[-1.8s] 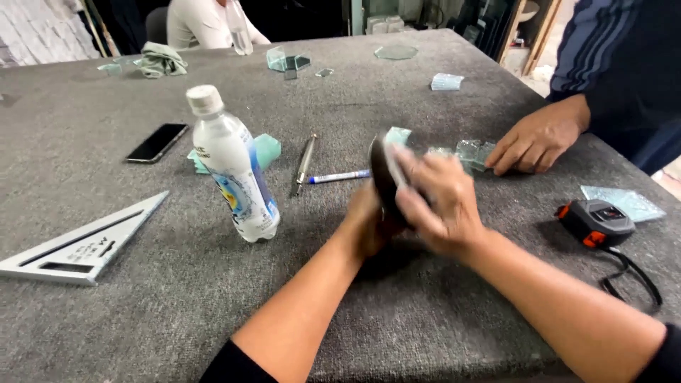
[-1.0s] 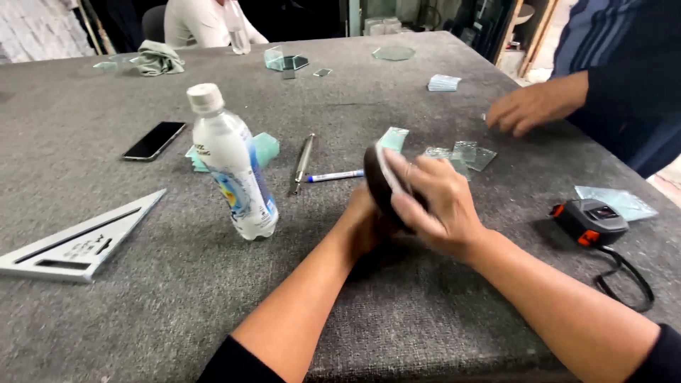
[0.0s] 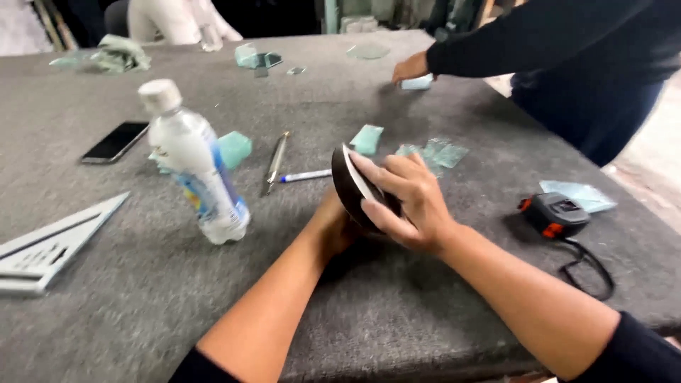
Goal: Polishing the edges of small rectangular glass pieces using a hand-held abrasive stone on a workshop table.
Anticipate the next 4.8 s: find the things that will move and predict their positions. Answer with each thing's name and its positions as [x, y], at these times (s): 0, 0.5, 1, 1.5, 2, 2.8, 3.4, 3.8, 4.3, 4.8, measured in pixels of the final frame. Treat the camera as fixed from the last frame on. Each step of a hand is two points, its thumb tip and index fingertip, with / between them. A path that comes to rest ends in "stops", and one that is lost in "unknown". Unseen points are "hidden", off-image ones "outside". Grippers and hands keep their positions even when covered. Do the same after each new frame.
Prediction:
round dark abrasive disc: [356, 189] [375, 175] [413, 143] [408, 147] [372, 165] [382, 168] [388, 163] [396, 162] [424, 144] [404, 151]
left hand: [369, 150]/[366, 184] [374, 169]/[374, 187] [360, 147]/[372, 170] [364, 153]/[380, 180] [377, 189]/[383, 191] [386, 197]/[391, 196] [390, 208]/[391, 202] [391, 211]/[391, 201] [379, 202]/[359, 163] [382, 182]/[366, 176]
right hand: [368, 194]/[360, 149] [384, 174]/[378, 131] [423, 128]/[425, 98] [417, 136]/[417, 106] [383, 164]/[381, 121] [396, 152]/[391, 122] [402, 150]/[395, 121] [404, 147]/[391, 123] [432, 120]/[421, 132] [410, 144]/[413, 107]

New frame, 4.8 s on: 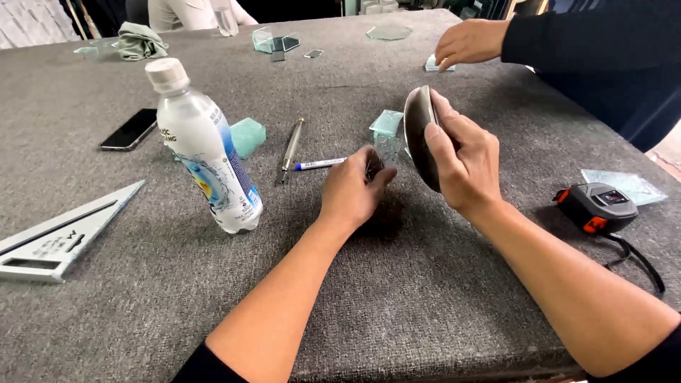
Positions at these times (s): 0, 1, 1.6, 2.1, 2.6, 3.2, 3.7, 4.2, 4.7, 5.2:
round dark abrasive disc: [421, 138] [409, 150] [416, 140] [424, 137] [415, 145] [435, 128] [418, 136] [414, 136] [402, 152] [410, 136]
small rectangular glass piece: [379, 160] [392, 174] [399, 171] [408, 169] [398, 166] [387, 164] [387, 160] [389, 162] [391, 163] [394, 165]
left hand: [396, 172]/[380, 166] [405, 180]/[404, 168] [408, 182]/[410, 169] [410, 183]/[411, 175] [413, 178]/[413, 175] [403, 168]/[402, 179] [401, 160]/[399, 163] [411, 178]/[408, 187] [397, 182]/[394, 187] [398, 178]/[394, 186]
right hand: [428, 130]/[431, 90] [422, 130]/[428, 99] [429, 124]/[434, 91] [433, 120]/[437, 90] [426, 126]/[430, 97] [439, 127]/[451, 83] [421, 140]/[429, 94] [424, 132]/[428, 94] [411, 140]/[412, 107] [420, 126]/[422, 97]

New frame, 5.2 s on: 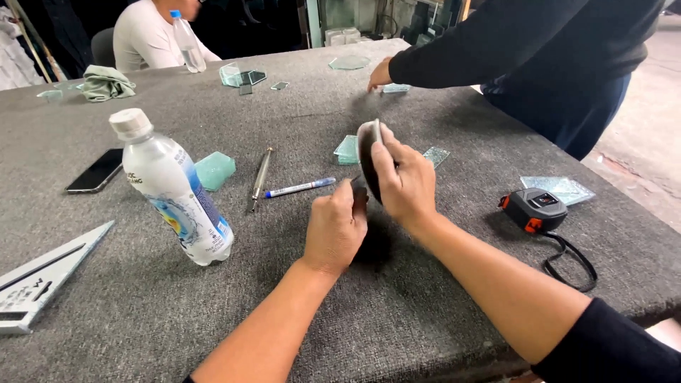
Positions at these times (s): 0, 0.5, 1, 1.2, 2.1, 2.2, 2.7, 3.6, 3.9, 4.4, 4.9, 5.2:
round dark abrasive disc: [369, 160] [374, 162] [352, 176] [384, 157] [415, 144] [407, 146] [340, 187] [327, 209] [351, 173] [378, 156] [372, 162] [352, 176]
small rectangular glass piece: [358, 186] [361, 183] [365, 183] [366, 183] [353, 178] [346, 178] [322, 199] [338, 208] [344, 211] [337, 192] [343, 189] [325, 183]
left hand: [363, 198]/[360, 206] [363, 194]/[360, 205] [365, 197]/[362, 206] [362, 191]/[359, 203] [354, 179]/[360, 180] [353, 179]/[352, 176] [310, 167]/[331, 169] [338, 173]/[348, 185] [345, 179]/[350, 193] [326, 166]/[332, 179] [330, 169]/[334, 180] [328, 165]/[327, 175]
right hand: [375, 150]/[376, 124] [377, 152]/[377, 127] [364, 168]/[365, 134] [385, 143]/[389, 121] [426, 121]/[425, 106] [420, 123]/[416, 105] [353, 198]/[333, 150] [339, 218]/[324, 170] [356, 187]/[347, 146] [386, 154]/[383, 120] [380, 165]/[374, 125] [353, 184]/[357, 140]

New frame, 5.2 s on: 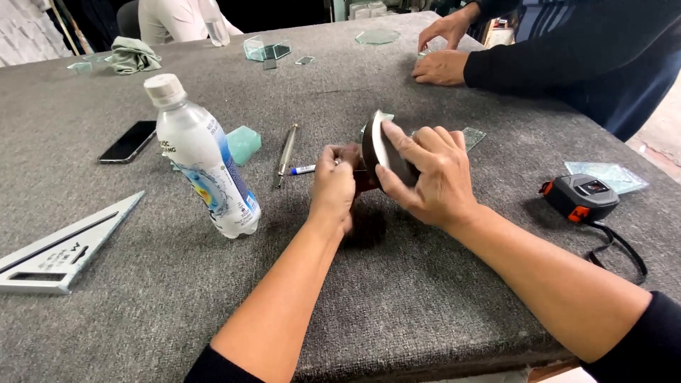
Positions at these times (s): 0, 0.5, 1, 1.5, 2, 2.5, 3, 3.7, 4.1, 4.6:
round dark abrasive disc: [383, 154] [387, 160] [392, 152] [388, 147] [434, 116] [406, 130] [423, 125] [397, 139] [409, 130] [440, 124]
small rectangular glass piece: [352, 162] [356, 168] [358, 159] [359, 158] [378, 169] [366, 155] [389, 156] hidden hidden [410, 162]
left hand: [356, 142]/[354, 153] [353, 146]/[351, 158] [351, 142]/[348, 153] [349, 152]/[366, 167] [368, 145]/[367, 159] [388, 152]/[381, 161] [398, 159]/[394, 167] [402, 168]/[400, 172] [408, 178]/[407, 184] [411, 164]/[416, 165]
right hand: [384, 163]/[390, 116] [387, 162]/[394, 126] [391, 155]/[396, 119] [405, 166]/[397, 103] [445, 114]/[455, 72] [415, 137]/[418, 89] [430, 115]/[440, 83] [412, 134]/[418, 94] [422, 120]/[429, 84] [457, 103]/[457, 74]

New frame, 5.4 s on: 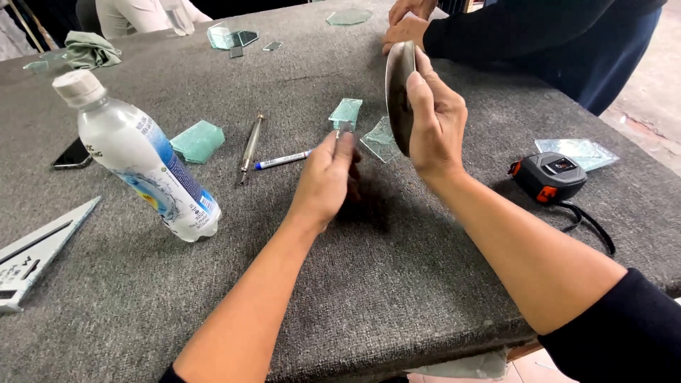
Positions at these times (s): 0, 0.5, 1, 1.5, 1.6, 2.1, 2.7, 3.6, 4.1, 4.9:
round dark abrasive disc: [400, 98] [345, 133] [387, 101] [385, 102] [360, 118] [356, 115] [349, 115] [336, 153] [373, 112] [356, 135]
small rectangular glass piece: [345, 136] [346, 137] [347, 138] [343, 139] [332, 140] hidden hidden [307, 147] [321, 143] [333, 157]
left hand: [347, 133]/[348, 138] [336, 146]/[335, 141] [348, 145]/[347, 146] [346, 145]/[347, 144] [342, 148]/[342, 144] [340, 153]/[340, 150] [346, 165]/[348, 160] [291, 129]/[311, 146] [313, 131]/[326, 152] [335, 135]/[332, 156]
right hand: [414, 79]/[412, 50] [348, 135]/[348, 93] [395, 95]/[404, 58] [384, 105]/[398, 61] [363, 123]/[372, 77] [362, 126]/[365, 79] [358, 119]/[362, 74] [339, 171]/[329, 122] [376, 116]/[376, 72] [364, 130]/[352, 89]

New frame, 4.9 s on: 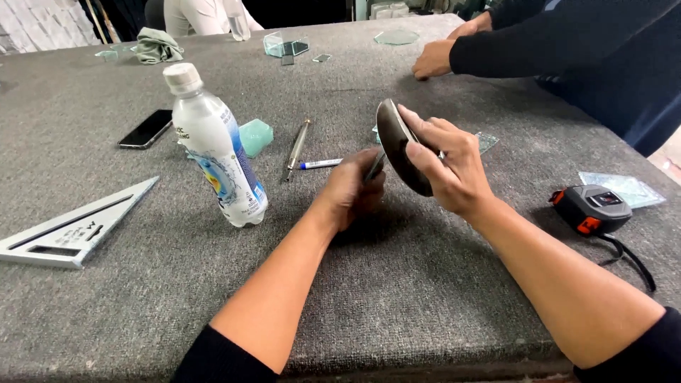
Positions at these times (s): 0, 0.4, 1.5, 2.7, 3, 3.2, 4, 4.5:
round dark abrasive disc: [402, 147] [407, 141] [417, 135] [413, 151] [413, 151] [411, 150] [412, 151] [420, 144]
small rectangular glass piece: [376, 165] [378, 165] [368, 139] [373, 175] stops
left hand: [380, 146]/[375, 164] [385, 149]/[376, 168] [371, 134]/[354, 133] [366, 161]/[366, 159] [368, 175]/[362, 159] [368, 178]/[362, 160] [366, 163]/[364, 158] [365, 167]/[363, 159]
right hand: [411, 143]/[404, 105] [417, 135]/[412, 98] [430, 129]/[422, 86] [418, 117]/[399, 149] [423, 122]/[409, 154] [424, 124]/[412, 155] [419, 127]/[411, 160] [423, 127]/[403, 145]

